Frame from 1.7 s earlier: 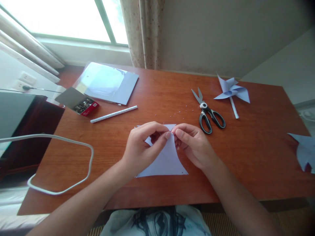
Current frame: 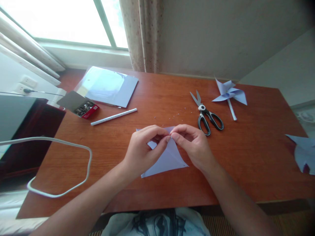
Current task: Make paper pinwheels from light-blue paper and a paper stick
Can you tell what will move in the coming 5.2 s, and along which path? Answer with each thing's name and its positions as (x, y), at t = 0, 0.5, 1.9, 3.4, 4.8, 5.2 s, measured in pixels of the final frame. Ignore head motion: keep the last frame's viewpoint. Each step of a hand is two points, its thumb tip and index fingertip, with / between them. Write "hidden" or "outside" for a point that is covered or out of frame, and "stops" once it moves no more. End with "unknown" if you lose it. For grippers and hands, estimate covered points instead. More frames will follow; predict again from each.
light-blue paper square with diagonal cuts: (162, 153) (163, 154) (161, 155) (160, 156) (162, 159) (162, 160)
left hand: (170, 138)/(170, 141) (169, 138)/(169, 140) (167, 135)/(166, 137) (164, 135)/(167, 136) (171, 139)/(170, 142) (174, 141)/(171, 143)
right hand: (170, 135)/(172, 135) (170, 136)/(172, 136) (172, 139)/(167, 138) (176, 138)/(167, 137) (171, 139)/(173, 140) (171, 139)/(174, 140)

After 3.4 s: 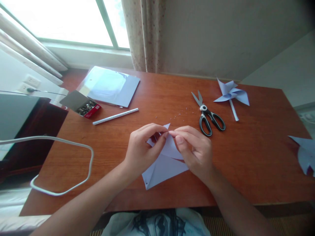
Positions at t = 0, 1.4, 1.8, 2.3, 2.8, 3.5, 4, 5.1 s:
light-blue paper square with diagonal cuts: (161, 156) (163, 159) (163, 160) (163, 161) (158, 161) (157, 158) (155, 151) (156, 152)
black-and-white handled scissors: (205, 111) (205, 111) (205, 111) (205, 111) (205, 111) (205, 106) (179, 131) (179, 132)
left hand: (166, 135)/(169, 136) (172, 139)/(172, 142) (175, 140)/(172, 143) (173, 139)/(171, 143) (170, 137)/(169, 141) (167, 134)/(166, 137) (163, 130)/(164, 128) (163, 130)/(164, 132)
right hand: (178, 138)/(168, 137) (172, 139)/(175, 140) (172, 139)/(175, 140) (172, 138)/(174, 140) (204, 121)/(207, 112) (206, 119)/(209, 107) (179, 150)/(177, 125) (179, 148)/(178, 122)

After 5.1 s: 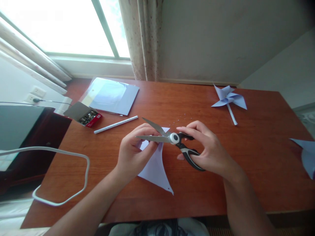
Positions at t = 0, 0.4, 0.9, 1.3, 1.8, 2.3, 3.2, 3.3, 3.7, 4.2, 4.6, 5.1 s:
light-blue paper square with diagonal cuts: (154, 161) (155, 161) (154, 161) (154, 161) (153, 162) (154, 161) (155, 161) (155, 161) (157, 156) (162, 158) (161, 161) (160, 161)
black-and-white handled scissors: (176, 140) (177, 139) (177, 139) (186, 128) (193, 122) (203, 115) stops
left hand: (161, 138)/(162, 140) (162, 138)/(163, 140) (162, 139)/(164, 139) (162, 139)/(163, 141) (162, 139)/(161, 141) (163, 140)/(163, 142) (164, 140)/(162, 141) (164, 139)/(163, 141) (165, 139)/(164, 141) (167, 143)/(169, 142) stops
right hand: (178, 155)/(176, 129) (179, 153)/(177, 130) (180, 151)/(177, 129) (184, 145)/(183, 125) (201, 127)/(188, 132) (201, 125)/(207, 119) (204, 126)/(206, 120) (204, 124)/(208, 117) (164, 154)/(164, 147) (172, 141)/(167, 143) (168, 144)/(166, 148) (169, 145)/(163, 147)

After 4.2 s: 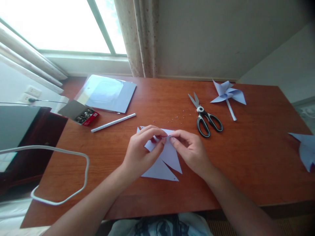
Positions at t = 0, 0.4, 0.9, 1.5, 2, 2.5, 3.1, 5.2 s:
light-blue paper square with diagonal cuts: (160, 155) (159, 158) (158, 158) (158, 157) (156, 158) (158, 159) (167, 143) (166, 141)
left hand: (165, 140)/(167, 139) (164, 140)/(166, 139) (164, 140)/(166, 139) (165, 140)/(164, 139) (168, 139)/(164, 141) (164, 134)/(160, 140) (149, 119)/(143, 110) unknown
right hand: (170, 138)/(165, 140) (166, 141)/(165, 145) (168, 142)/(162, 145) (166, 141)/(167, 142) (165, 144)/(165, 144) (166, 143)/(166, 144) (183, 129)/(185, 129) (181, 127)/(181, 126)

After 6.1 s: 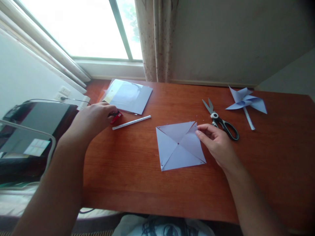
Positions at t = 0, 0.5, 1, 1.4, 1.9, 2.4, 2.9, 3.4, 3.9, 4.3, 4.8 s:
light-blue paper square with diagonal cuts: (178, 144) (178, 144) (178, 144) (178, 144) (178, 144) (178, 144) (178, 144) (180, 148) (185, 149) stops
small metal thumbtack: hidden hidden hidden hidden hidden hidden (117, 116) (172, 127) (186, 135) (188, 138) (187, 139)
right hand: (195, 132)/(195, 131) (195, 131)/(195, 131) (195, 131)/(195, 131) (195, 131)/(195, 131) (195, 132)/(195, 131) (195, 132)/(195, 131) (195, 132)/(195, 132) (195, 133)/(194, 134) (193, 134)/(192, 139) (189, 139)/(188, 143) (189, 139)/(189, 144)

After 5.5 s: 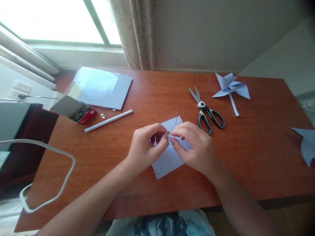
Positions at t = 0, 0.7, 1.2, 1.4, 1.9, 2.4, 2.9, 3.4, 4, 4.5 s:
left hand: (166, 136)/(166, 142) (176, 136)/(174, 134) (175, 137)/(171, 136) (174, 136)/(172, 135) (174, 138)/(172, 134) (174, 140)/(171, 135) (175, 142)/(171, 137) (175, 138)/(172, 136) (176, 140)/(174, 137) (173, 134)/(170, 132)
right hand: (173, 137)/(170, 138) (176, 134)/(175, 140) (175, 136)/(174, 141) (176, 136)/(176, 141) (177, 135)/(177, 141) (177, 135)/(176, 142) (177, 137)/(177, 143) (178, 135)/(178, 142) (176, 135)/(176, 142) (182, 125)/(183, 118)

